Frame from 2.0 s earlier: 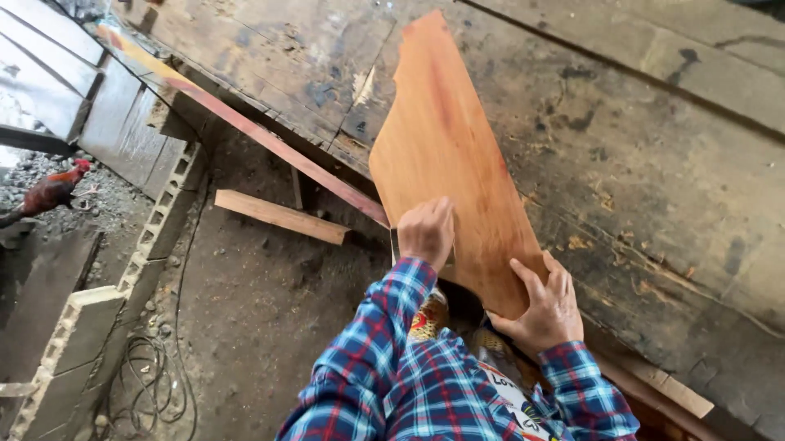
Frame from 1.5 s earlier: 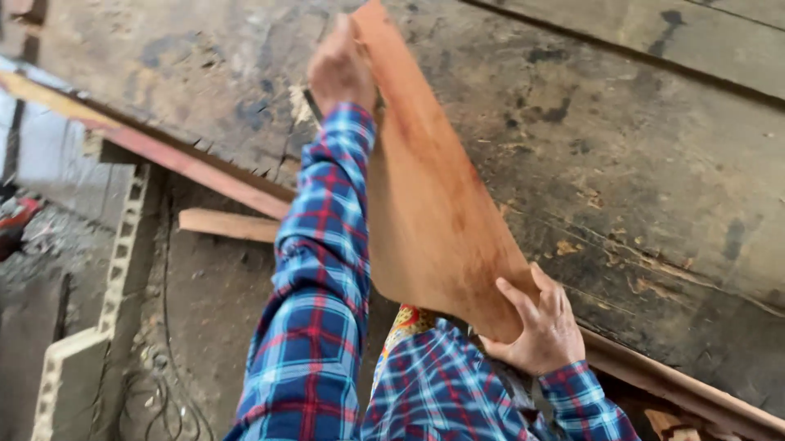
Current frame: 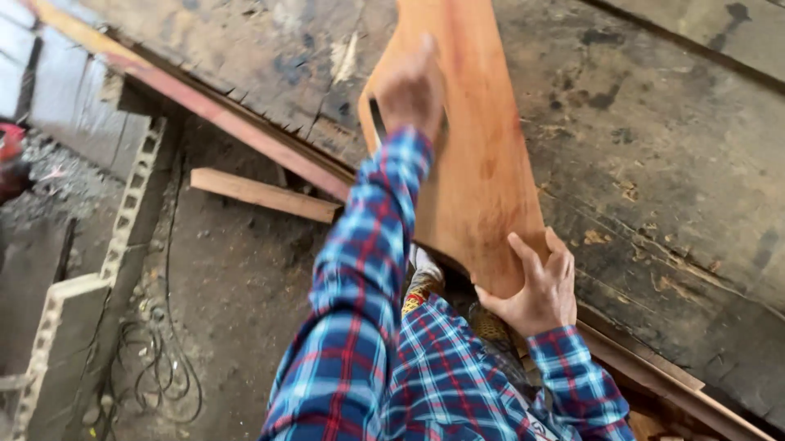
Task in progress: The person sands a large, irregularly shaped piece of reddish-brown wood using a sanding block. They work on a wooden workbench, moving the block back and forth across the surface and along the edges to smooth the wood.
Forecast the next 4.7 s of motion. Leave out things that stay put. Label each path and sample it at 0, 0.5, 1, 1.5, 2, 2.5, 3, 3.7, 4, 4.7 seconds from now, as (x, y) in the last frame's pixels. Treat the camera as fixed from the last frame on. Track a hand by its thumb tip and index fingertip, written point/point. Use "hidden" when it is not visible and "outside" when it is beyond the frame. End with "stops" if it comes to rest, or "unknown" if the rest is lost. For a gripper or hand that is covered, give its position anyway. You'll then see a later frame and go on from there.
dark sanding block: (380, 116) (386, 137) (378, 149) (370, 163) (345, 81) (357, 165) (339, 90) (355, 81) (361, 85) (373, 94)
left hand: (422, 62)/(428, 47) (438, 90)/(439, 74) unknown

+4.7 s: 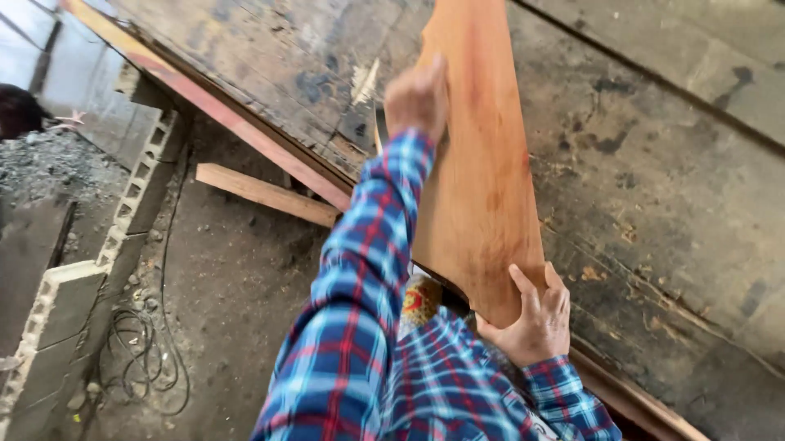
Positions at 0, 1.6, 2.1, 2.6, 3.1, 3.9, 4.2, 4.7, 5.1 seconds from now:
shaped reddish-brown wooden board: (473, 162) (468, 170) (472, 162) (475, 175) (469, 157) (460, 155) (451, 164) (464, 159) (463, 166)
dark sanding block: (384, 125) (383, 82) (405, 221) (394, 67) (382, 210) (426, 214) (504, 253) (507, 276) (503, 267)
left hand: (433, 79)/(436, 77) (428, 67)/(434, 77) (457, 177)/(458, 170) (438, 43)/(440, 51) (427, 170)/(432, 167) (468, 160)/(473, 150) (485, 216)/(487, 195) (458, 182)/(452, 137) (461, 124)/(455, 79)
right hand: (481, 320)/(513, 270) (478, 315)/(512, 267) (486, 321)/(519, 270) (478, 316)/(511, 269) (479, 317)/(518, 267) (488, 306)/(526, 264) (487, 267)/(511, 230) (502, 295)/(510, 258) (495, 262)/(512, 229)

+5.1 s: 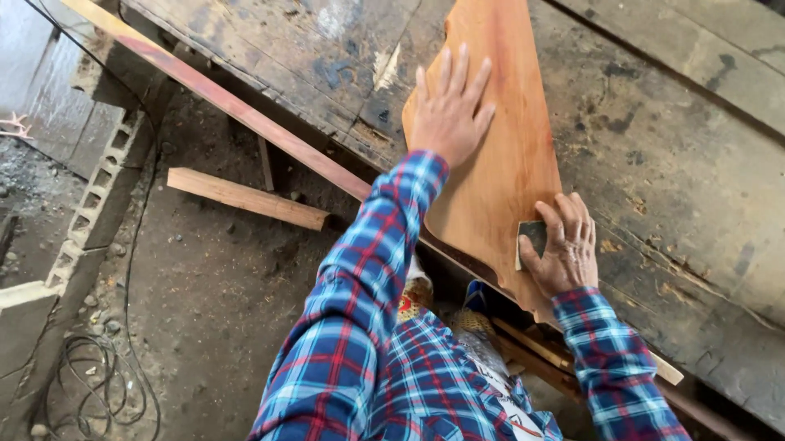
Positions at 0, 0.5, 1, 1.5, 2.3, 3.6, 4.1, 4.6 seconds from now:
shaped reddish-brown wooden board: (493, 147) (491, 139) (490, 137) (489, 135) (485, 121) (484, 123) (479, 116) (479, 112)
dark sanding block: (534, 243) (534, 186) (528, 244) (516, 236) (505, 179) (484, 7) (488, 122) outside
left hand: (493, 106)/(488, 62) (491, 230)/(490, 190) (481, 200)/(482, 175) (471, 181)/(478, 152) (471, 180)/(475, 143) (482, 179)/(479, 140) stops
right hand: (524, 238)/(542, 205) (525, 180)/(539, 150) (528, 223)/(549, 220) (510, 200)/(535, 215) (512, 129)/(522, 155) outside (495, 76)/(506, 98) outside

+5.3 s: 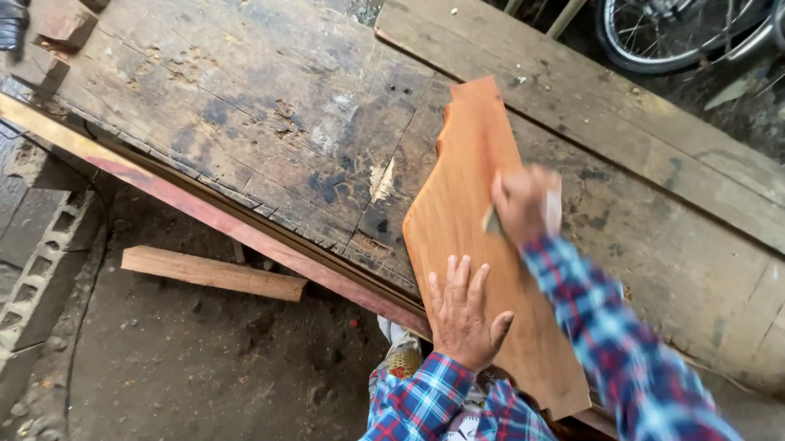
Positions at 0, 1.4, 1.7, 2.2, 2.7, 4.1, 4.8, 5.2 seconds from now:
shaped reddish-brown wooden board: (483, 243) (492, 248) (489, 239) (492, 259) (487, 242) (491, 246) (485, 251) (488, 242)
dark sanding block: (494, 220) (488, 175) (534, 368) (504, 224) (539, 391) (521, 375) (509, 294) (540, 387)
left hand: (514, 312)/(484, 262) (516, 322)/(480, 264) (514, 321)/(480, 263) (514, 314)/(484, 263) (472, 272)/(478, 247) (476, 265)/(467, 241) (477, 261)/(471, 237) (476, 228)/(479, 204)
right hand: (496, 173)/(508, 200) (496, 137)/(506, 158) (534, 320)/(548, 348) (509, 177)/(519, 197) (537, 347)/(552, 370) (511, 337)/(523, 342) (506, 253)/(520, 269) (536, 334)/(548, 352)

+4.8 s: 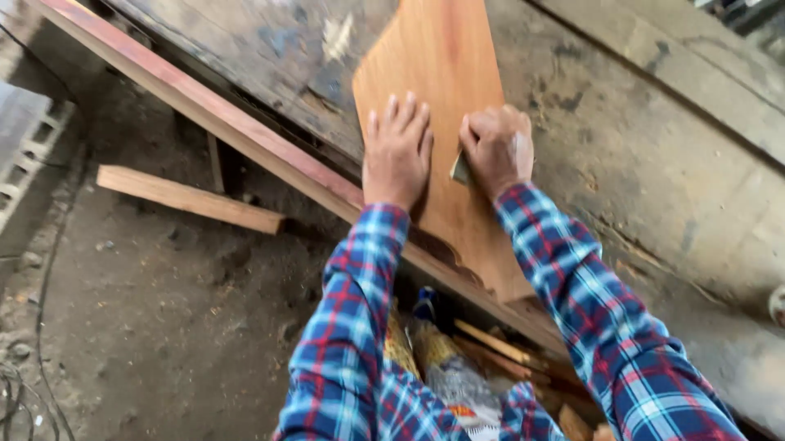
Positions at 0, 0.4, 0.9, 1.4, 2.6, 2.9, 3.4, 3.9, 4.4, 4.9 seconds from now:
shaped reddish-brown wooden board: (442, 116) (444, 104) (438, 97) (419, 80) (438, 90) (433, 77) (434, 79) (438, 69) (426, 77) (421, 74)
dark sanding block: (464, 168) (485, 263) (459, 181) (433, 135) (466, 266) (449, 144) (463, 178) (466, 90) (451, 84) (427, 152)
left hand: (431, 126)/(428, 100) (432, 85)/(437, 58) (406, 79)/(421, 47) (398, 51)/(397, 14) (433, 72)/(411, 29) (438, 78)/(409, 27) (427, 70)/(407, 28) (441, 83)/(409, 27) (409, 59)/(381, 23) (406, 60)/(381, 27)
right hand: (463, 119)/(477, 141) (487, 208)/(498, 228) (470, 136)/(479, 158) (447, 92)/(454, 116) (479, 220)/(483, 245) (461, 101)/(469, 125) (477, 135)/(484, 151) (478, 43)/(486, 67) (462, 39)/(472, 60) (435, 103)/(443, 128)

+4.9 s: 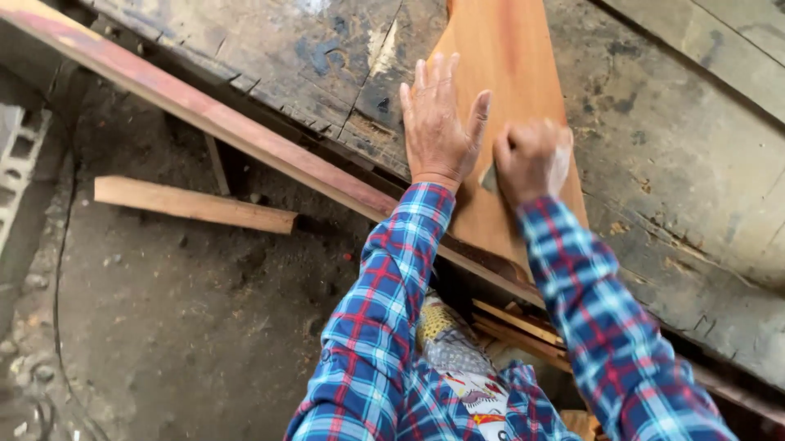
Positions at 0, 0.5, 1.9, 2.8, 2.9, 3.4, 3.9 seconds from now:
shaped reddish-brown wooden board: (500, 110) (503, 114) (497, 116) (498, 83) (494, 63) (491, 56) (536, 77)
dark sanding block: (492, 179) (490, 237) (477, 246) (485, 219) (489, 174) (487, 79) (544, 203)
left hand: (483, 95)/(448, 55) (489, 96)/(452, 54) (478, 96)/(437, 53) (478, 71)/(436, 28) (483, 62)/(442, 16) (467, 60)/(450, 21) (541, 162)/(517, 116)
right hand: (500, 129)/(509, 155) (505, 184)/(512, 208) (489, 191)/(498, 214) (499, 170)/(507, 194) (502, 125)/(512, 150) (505, 23)/(511, 49) (578, 145)/(571, 173)

